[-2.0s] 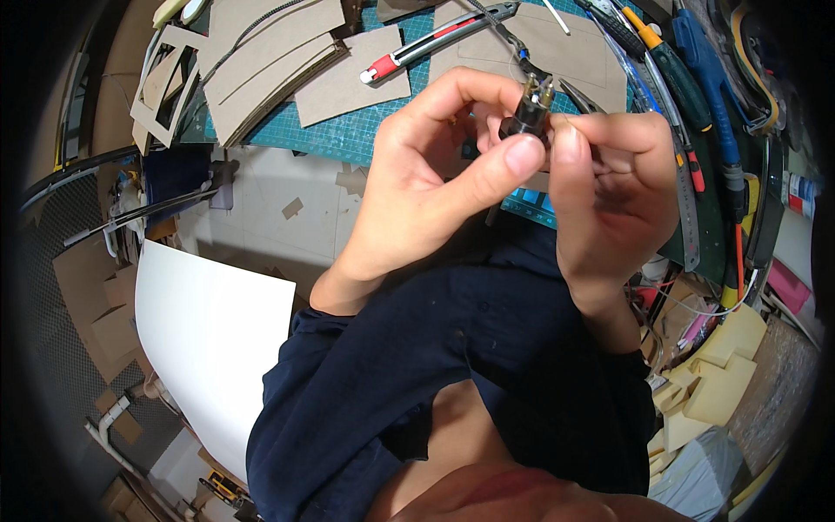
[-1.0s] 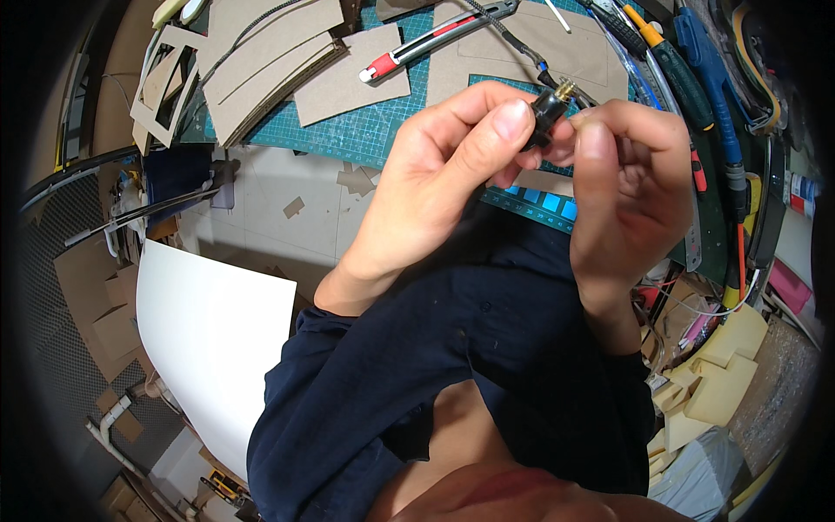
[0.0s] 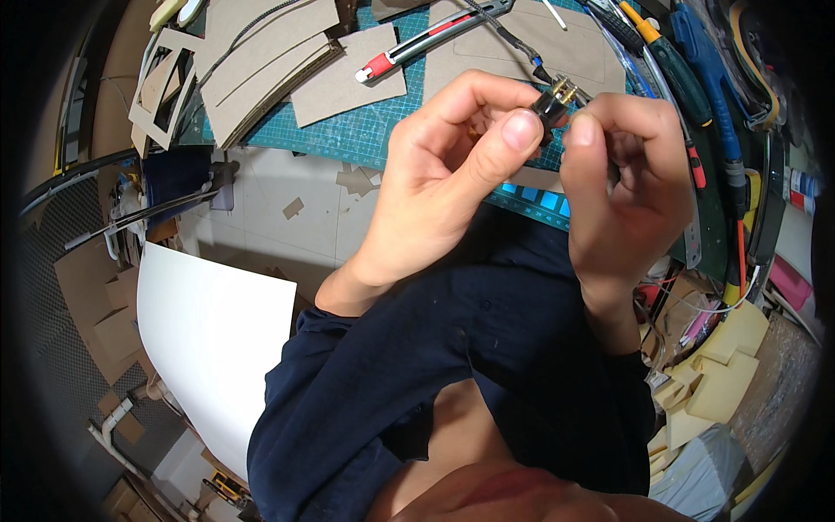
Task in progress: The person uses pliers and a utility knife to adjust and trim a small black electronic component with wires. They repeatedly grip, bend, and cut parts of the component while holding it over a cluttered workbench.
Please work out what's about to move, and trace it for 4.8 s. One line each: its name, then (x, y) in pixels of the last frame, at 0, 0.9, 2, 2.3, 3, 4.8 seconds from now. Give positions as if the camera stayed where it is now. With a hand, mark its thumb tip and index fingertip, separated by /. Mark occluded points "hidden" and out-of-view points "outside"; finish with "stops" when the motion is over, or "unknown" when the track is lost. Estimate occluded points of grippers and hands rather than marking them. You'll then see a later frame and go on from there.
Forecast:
small black component with brass prongs and shaft: (551, 110) (537, 110) (560, 114) (563, 114) (526, 66) (521, 55)
left hand: (526, 127)/(539, 105) (512, 131)/(532, 103) (558, 150)/(557, 101) (556, 152)/(559, 99) (529, 87)/(525, 67) (509, 78)/(525, 54)
right hand: (574, 121)/(582, 115) (558, 138)/(569, 131) (572, 132)/(595, 123) (576, 129)/(600, 120) unknown

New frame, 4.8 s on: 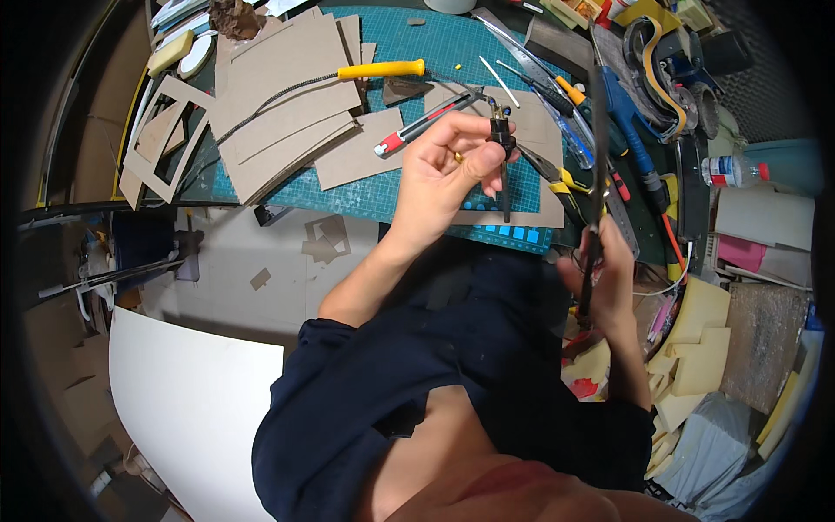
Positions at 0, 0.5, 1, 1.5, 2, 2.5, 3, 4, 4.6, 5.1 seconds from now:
small black component with brass prongs and shaft: (501, 136) (516, 146) (517, 174) (512, 145) (516, 132) (523, 134) (522, 138) (528, 142) (531, 146) (532, 150)
large black-handled scissors: (596, 209) (564, 197) (570, 186) (579, 183) (576, 220) (576, 228) (591, 212) (623, 182) (566, 142) (562, 141)
left hand: (496, 152)/(502, 134) (507, 168)/(519, 152) (505, 171)/(511, 159) (496, 165)/(510, 147) (515, 151)/(513, 124) (521, 151)/(519, 127) (523, 157)/(521, 132) (528, 164)/(523, 129) (525, 167)/(527, 134) (528, 173)/(528, 135)
right hand: (553, 255)/(592, 236) (530, 255)/(577, 233) (538, 234)/(586, 215) (559, 223)/(603, 200) (543, 293)/(584, 264) (548, 289)/(588, 269) (567, 254)/(601, 248) (576, 230)/(608, 220) (574, 209)/(597, 184) (585, 195)/(596, 158)

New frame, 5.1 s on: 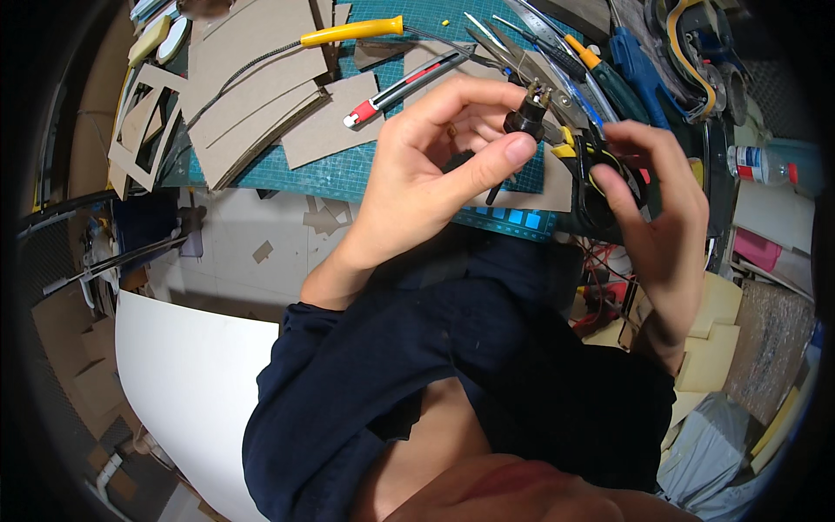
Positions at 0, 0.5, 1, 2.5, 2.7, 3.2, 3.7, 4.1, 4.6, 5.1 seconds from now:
small black component with brass prongs and shaft: (527, 119) (538, 123) (543, 122) (523, 129) (525, 124) (543, 113) (555, 117) (550, 113) (548, 112) (542, 104)
large black-handled scissors: (569, 110) (537, 76) (537, 76) (537, 76) (537, 76) (537, 76) (537, 76) (537, 76) (537, 76) (572, 109)
left hand: (520, 148)/(523, 99) (536, 160)/(533, 104) (539, 154)/(540, 103) (546, 134)/(540, 124) (546, 131)/(541, 123) (537, 112)/(540, 118) (544, 115)/(547, 119) (533, 93)/(554, 123) (527, 93)/(551, 113) (527, 110)/(536, 99)
right hand: (596, 178)/(612, 134) (566, 127)/(565, 115) (569, 128)/(562, 126) (554, 140)/(561, 135) (545, 143)/(562, 134) (552, 141)/(569, 120) (556, 138)/(571, 125) (556, 141)/(570, 128) (562, 138)/(577, 116) (571, 214)/(615, 169)

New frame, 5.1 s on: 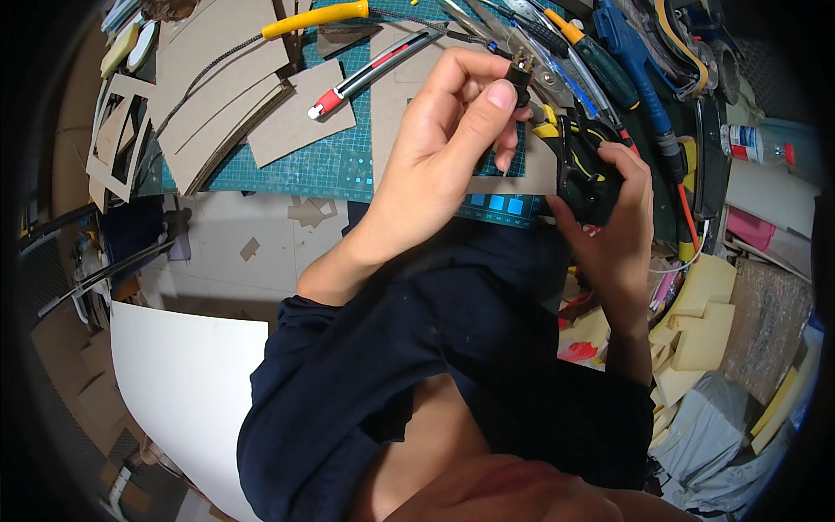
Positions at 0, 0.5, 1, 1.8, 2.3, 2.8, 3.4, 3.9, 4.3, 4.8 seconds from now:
small black component with brass prongs and shaft: (518, 81) (478, 80) (456, 71) (438, 77) (437, 87) (439, 91) (446, 98) (438, 92) (436, 102) hidden
large black-handled scissors: (553, 86) (553, 85) (665, 113) (593, 243) (585, 234) (578, 222) (564, 214) (554, 202) (549, 199) (542, 215)
left hand: (501, 88)/(512, 76) (471, 96)/(475, 75) (419, 70)/(469, 56) (389, 59)/(465, 64) (393, 68)/(467, 78) (403, 78)/(459, 71) (411, 84)/(460, 73) (463, 103)/(427, 62) (447, 91)/(430, 77) (437, 104)/(422, 91)
right hand: (557, 196)/(602, 148) (569, 164)/(601, 132) (683, 172)/(648, 153) (606, 351)/(596, 289) (621, 308)/(588, 270) (610, 295)/(600, 264) (584, 288)/(589, 261) (566, 282)/(575, 252) (561, 282)/(568, 252) (574, 300)/(558, 263)

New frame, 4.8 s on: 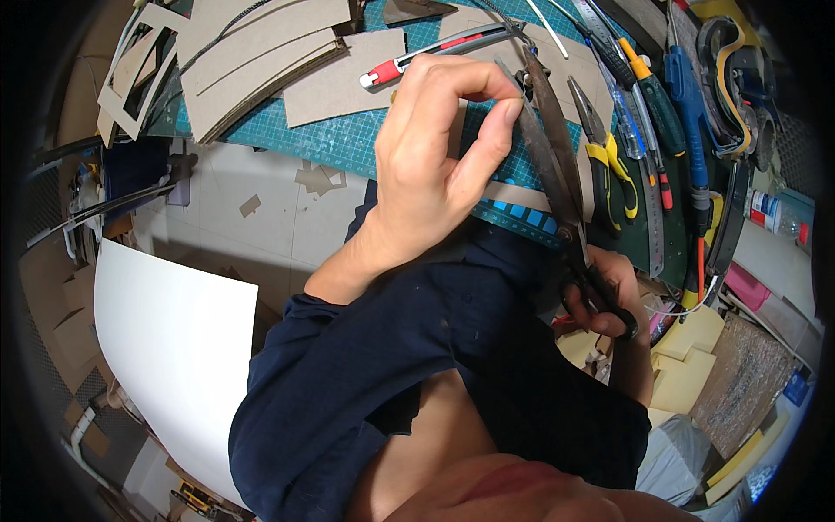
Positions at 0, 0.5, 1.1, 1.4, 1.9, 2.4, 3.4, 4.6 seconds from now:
small black component with brass prongs and shaft: hidden hidden hidden hidden hidden (560, 113) (578, 100) (541, 123)
large black-handled scissors: (573, 239) (576, 227) (575, 224) (573, 222) (570, 223) (621, 221) (615, 262) (575, 219)
right hand: (589, 330)/(575, 288) (598, 334)/(580, 279) (599, 329)/(579, 280) (603, 330)/(582, 283) (578, 308)/(583, 289) (635, 347)/(591, 269) (627, 359)/(572, 309) (603, 295)/(548, 325)

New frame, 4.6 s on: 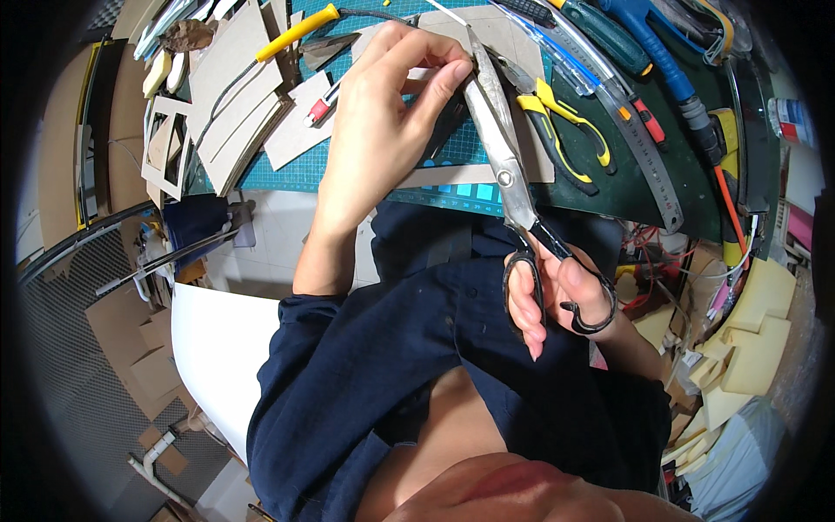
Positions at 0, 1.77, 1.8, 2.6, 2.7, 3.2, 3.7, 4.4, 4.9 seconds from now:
small black component with brass prongs and shaft: (459, 99) (470, 99) (470, 99) (469, 88) (467, 90) (453, 79) (440, 77) (425, 72) (423, 72)
large black-handled scissors: (509, 180) (637, 127) (636, 124) (612, 64) (611, 65) (591, 65) stops
left hand: (466, 72)/(459, 63) (381, 242)/(370, 234) (369, 247)/(362, 239) (479, 109)/(464, 63) (473, 110)/(461, 68) (456, 113)/(433, 66) (442, 100)/(413, 65) (426, 100)/(387, 65) (428, 101)/(383, 63)
right hand: (567, 259)/(526, 303) (599, 226)/(643, 213) (602, 219)/(646, 209) (640, 151)/(657, 119) (642, 150)/(656, 118) (531, 116)/(517, 75) (463, 75)/(446, 60) (447, 77)/(429, 58) (447, 75)/(425, 51)

